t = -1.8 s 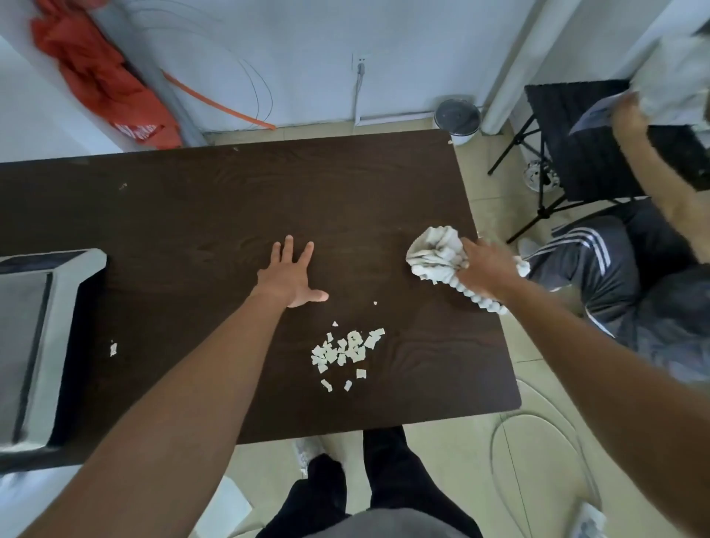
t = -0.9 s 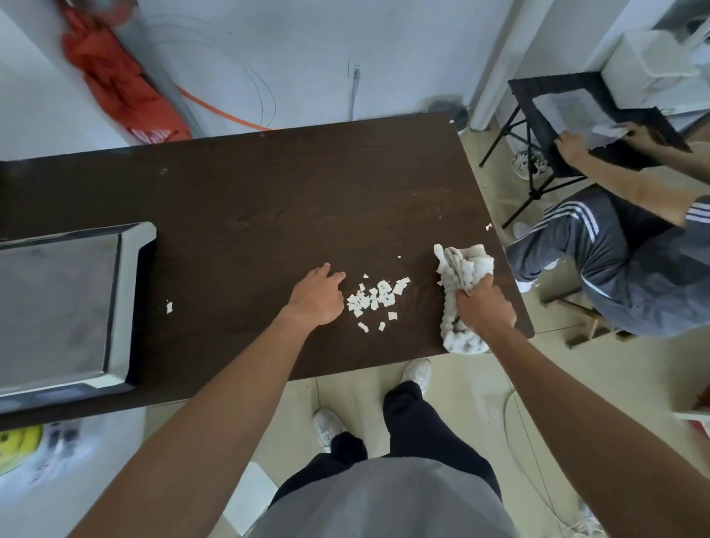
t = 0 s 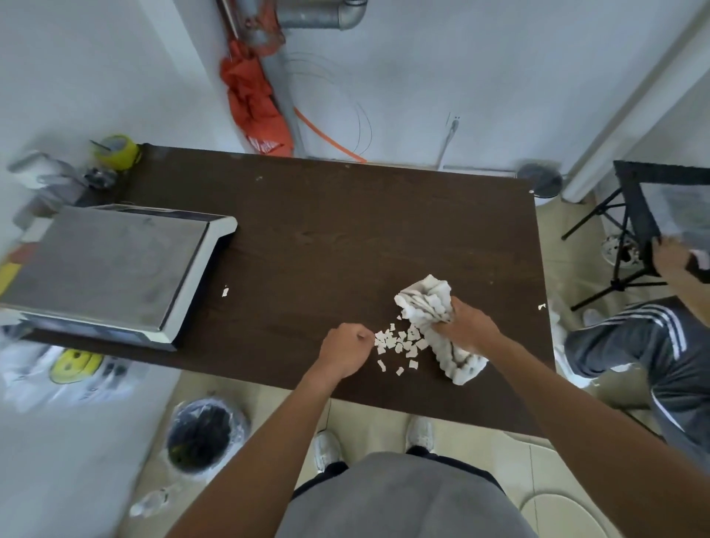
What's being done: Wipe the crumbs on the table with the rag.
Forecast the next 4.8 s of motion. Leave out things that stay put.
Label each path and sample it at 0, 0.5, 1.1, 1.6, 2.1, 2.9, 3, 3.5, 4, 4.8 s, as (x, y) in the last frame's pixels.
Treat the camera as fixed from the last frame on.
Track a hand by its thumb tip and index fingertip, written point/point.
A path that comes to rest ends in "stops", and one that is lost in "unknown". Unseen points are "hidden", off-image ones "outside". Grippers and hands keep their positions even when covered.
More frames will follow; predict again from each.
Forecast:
white ribbed rag: (439, 327) (437, 322) (469, 334) (496, 344) (504, 365) (449, 360) (423, 352) (310, 329) (235, 328) (287, 325)
left hand: (369, 336)/(376, 340) (408, 321)/(410, 328) (402, 331)/(396, 336) (356, 340)/(350, 322) (361, 387)/(347, 324) (380, 363)/(359, 330) (381, 355)/(368, 337) (296, 330)/(291, 327) (245, 317)/(239, 324) (295, 333)/(276, 311)
right hand: (432, 323)/(439, 305) (429, 321)/(435, 304) (464, 331)/(480, 320) (487, 342)/(512, 341) (497, 362)/(524, 363) (443, 358)/(465, 365) (416, 350)/(437, 351) (299, 335)/(326, 316) (232, 359)/(249, 316) (288, 360)/(299, 332)

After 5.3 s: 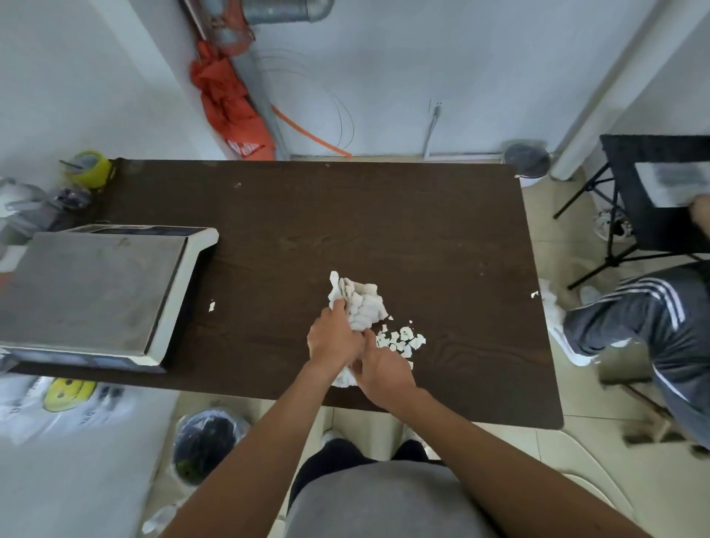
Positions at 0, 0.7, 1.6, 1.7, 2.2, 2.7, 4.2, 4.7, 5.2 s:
white ribbed rag: (355, 319) (324, 314) (264, 293) (296, 289) (370, 280) (397, 272) (383, 318) (392, 307) (399, 306)
left hand: (364, 329)/(344, 306) (338, 315)/(313, 318) (272, 293)/(265, 293) (302, 289)/(297, 282) (373, 280)/(374, 268) (394, 282)/(396, 267) (370, 303)/(384, 287) (365, 292)/(358, 265) (391, 319)/(391, 324)
right hand: (351, 356)/(369, 326) (328, 354)/(339, 314) (276, 347)/(276, 316) (292, 340)/(294, 317) (380, 300)/(381, 252) (403, 291)/(409, 267) (400, 324)/(407, 300) (411, 307)/(420, 306) (414, 311)/(421, 311)

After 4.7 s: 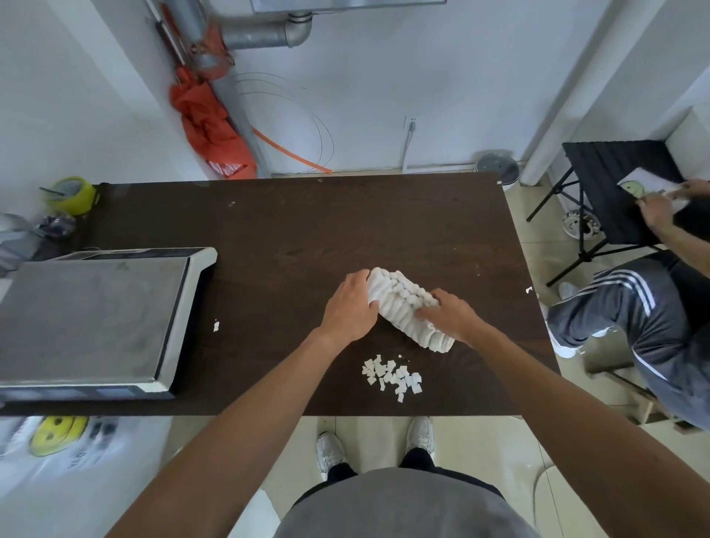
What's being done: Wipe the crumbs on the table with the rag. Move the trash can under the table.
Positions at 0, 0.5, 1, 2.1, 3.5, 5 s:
white ribbed rag: (407, 310) (408, 311) (405, 315) (410, 297) (419, 295) (419, 295)
left hand: (375, 299)/(366, 273) (401, 323)/(400, 328) (391, 331)/(390, 334) (380, 331)/(386, 332) (147, 493)/(164, 488) (210, 511)/(202, 519)
right hand: (419, 310)/(428, 309) (423, 313)/(429, 313) (421, 314)/(423, 308) (432, 292)/(433, 269) (202, 447)/(195, 433) (236, 482)/(244, 470)

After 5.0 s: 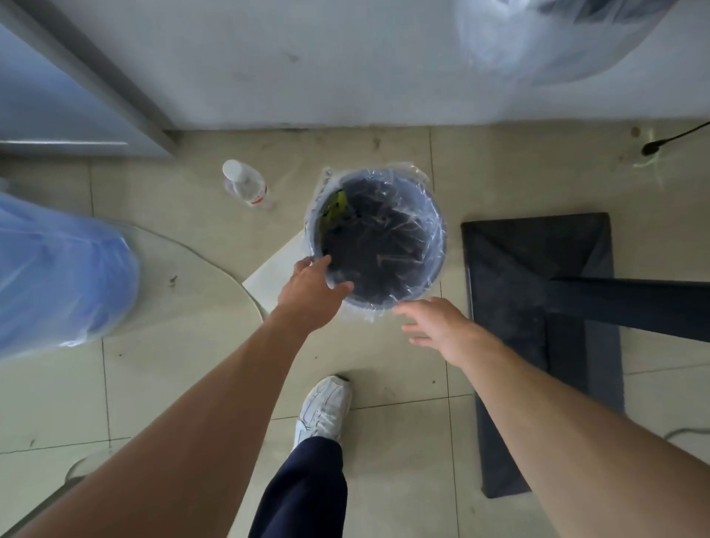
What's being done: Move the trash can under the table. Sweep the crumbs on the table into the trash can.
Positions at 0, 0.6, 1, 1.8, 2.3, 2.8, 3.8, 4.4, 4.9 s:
trash can with clear plastic liner: (376, 238) (379, 249) (408, 286) hidden outside outside outside outside outside
left hand: (349, 280)/(328, 256) (339, 283)/(330, 274) (341, 345)/(285, 317) unknown
right hand: (393, 311)/(402, 311) (418, 294)/(419, 294) (485, 369)/(484, 361) unknown

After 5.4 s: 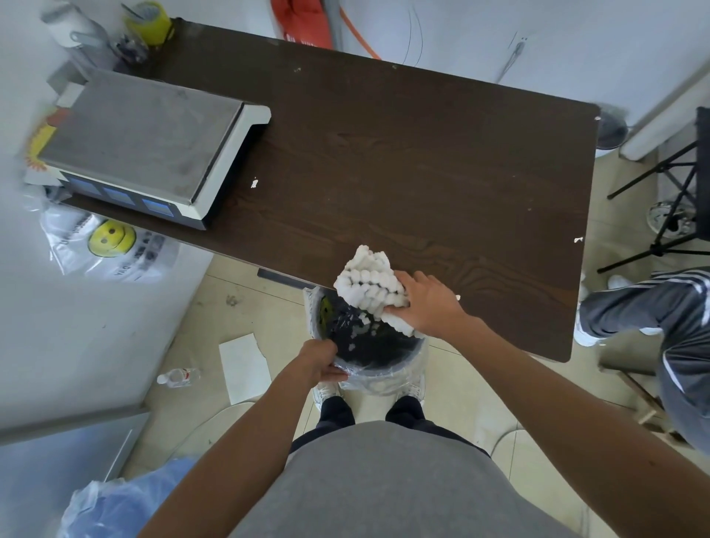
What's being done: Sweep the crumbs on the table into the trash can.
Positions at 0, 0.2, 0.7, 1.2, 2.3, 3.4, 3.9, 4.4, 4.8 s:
white ribbed rag: (375, 289) (373, 295) (393, 240) (361, 305) (371, 320) (453, 270) (447, 292) (494, 286) (433, 269)
trash can with clear plastic liner: (367, 335) (362, 335) (357, 330) (349, 334) (362, 340) (392, 347) (410, 355) (416, 357) (392, 345)
pile of white paper crumbs: (364, 327) (341, 350) stops
left hand: (333, 355)/(334, 352) (329, 353)/(330, 351) (323, 351)/(322, 347) (319, 349)/(319, 346) (337, 346)/(339, 349) (354, 367)/(357, 363) (370, 367)/(374, 366) (377, 362)/(378, 361) (357, 362)/(358, 359)
right hand: (384, 309)/(394, 273) (385, 313)/(393, 280) (401, 248)/(406, 223) (383, 314)/(372, 288) (401, 323)/(382, 297) (466, 299)/(481, 264) (459, 322)/(478, 290) (494, 310)/(520, 295) (434, 290)/(457, 268)

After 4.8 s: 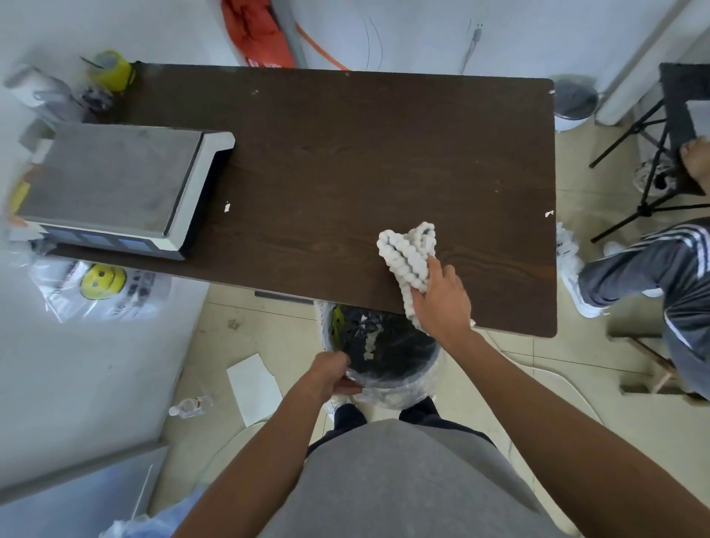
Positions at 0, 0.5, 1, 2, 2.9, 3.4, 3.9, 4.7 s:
white ribbed rag: (410, 264) (335, 285) (319, 300) (360, 273) (334, 295) (359, 268) (362, 256) (377, 264)
trash can with clear plastic liner: (380, 345) (325, 338) (323, 340) (340, 337) (346, 339) (347, 340) (349, 342) (297, 355)
left hand: (348, 366)/(350, 363) (300, 372)/(302, 369) (299, 377)/(301, 373) (314, 370)/(313, 367) (315, 374)/(317, 370) (316, 376)/(317, 373) (318, 377)/(318, 373) (283, 408)/(288, 405)
right hand: (410, 284)/(430, 259) (351, 307)/(354, 273) (329, 300)/(329, 290) (378, 258)/(378, 267) (357, 309)/(352, 282) (382, 289)/(379, 258) (379, 280)/(386, 238) (301, 319)/(278, 284)

